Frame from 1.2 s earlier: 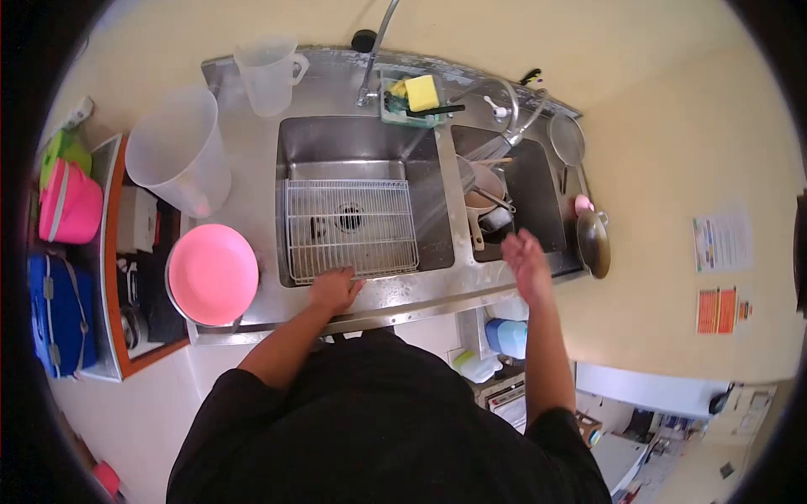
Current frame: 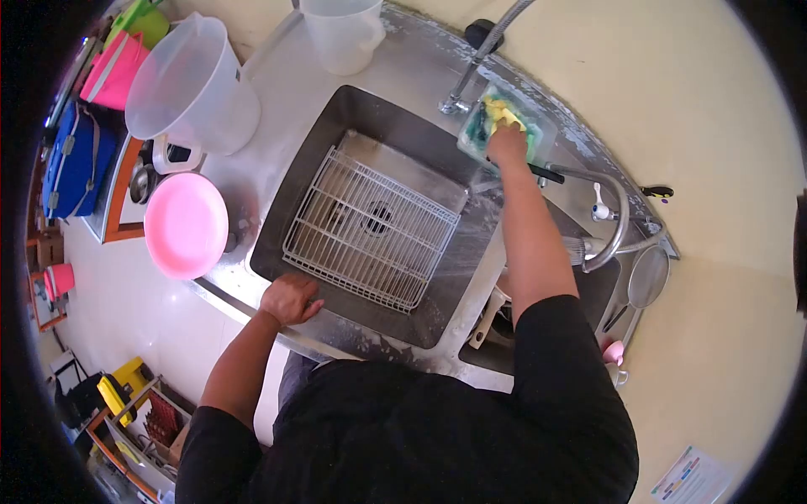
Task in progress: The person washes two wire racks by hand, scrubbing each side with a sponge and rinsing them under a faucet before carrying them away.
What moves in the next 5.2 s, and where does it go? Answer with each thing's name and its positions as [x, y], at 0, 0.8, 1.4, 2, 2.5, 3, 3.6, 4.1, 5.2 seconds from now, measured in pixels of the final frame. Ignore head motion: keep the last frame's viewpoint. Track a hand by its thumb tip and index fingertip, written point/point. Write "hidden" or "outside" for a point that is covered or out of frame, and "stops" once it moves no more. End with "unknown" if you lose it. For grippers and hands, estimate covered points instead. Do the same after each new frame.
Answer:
yellow sponge: [504, 116] [503, 116] [436, 240] [456, 249] [453, 248] [454, 249] [451, 253] [388, 221] [424, 236]
white wire rack: [371, 229] [371, 229] [371, 229] [371, 229] [371, 229] [373, 233] [382, 227] [400, 226] [419, 243]
left hand: [319, 304]/[309, 294] [318, 303]/[309, 292] [319, 303]/[308, 294] [326, 226]/[304, 204] [338, 217]/[325, 191] [354, 258]/[360, 233] [376, 274]/[375, 262] [401, 282]/[406, 266] [386, 240]/[392, 219]
right hand: [495, 136]/[501, 121] [504, 134]/[508, 122] [466, 241]/[454, 229] [453, 261]/[463, 247] [452, 264]/[460, 251] [449, 263]/[459, 251] [446, 268]/[458, 250] [388, 229]/[383, 202] [404, 244]/[423, 213]

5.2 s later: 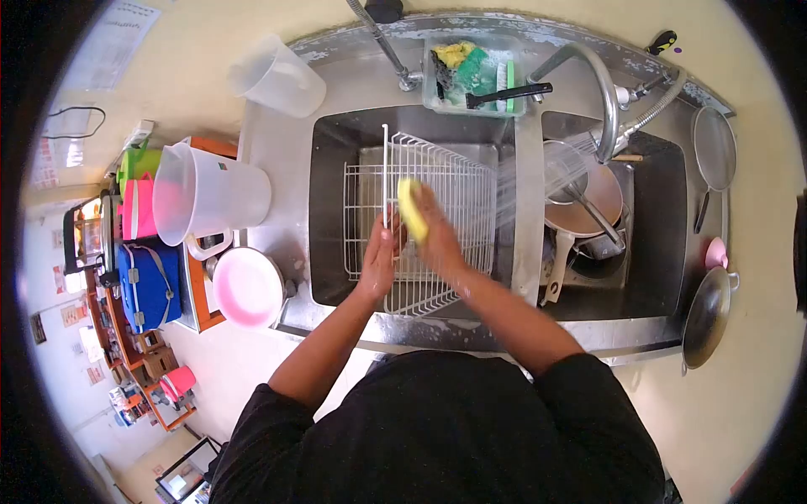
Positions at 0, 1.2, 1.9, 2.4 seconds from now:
yellow sponge: [411, 209] [419, 206] [485, 273] [519, 245]
white wire rack: [441, 217] [446, 221] [430, 225] [338, 245]
left hand: [385, 229]/[393, 208] [381, 222]/[417, 217] [379, 227]/[388, 208] [182, 305]/[220, 248]
right hand: [418, 224]/[418, 188] [414, 197]/[418, 170] [493, 261]/[480, 257] [546, 242]/[528, 227]

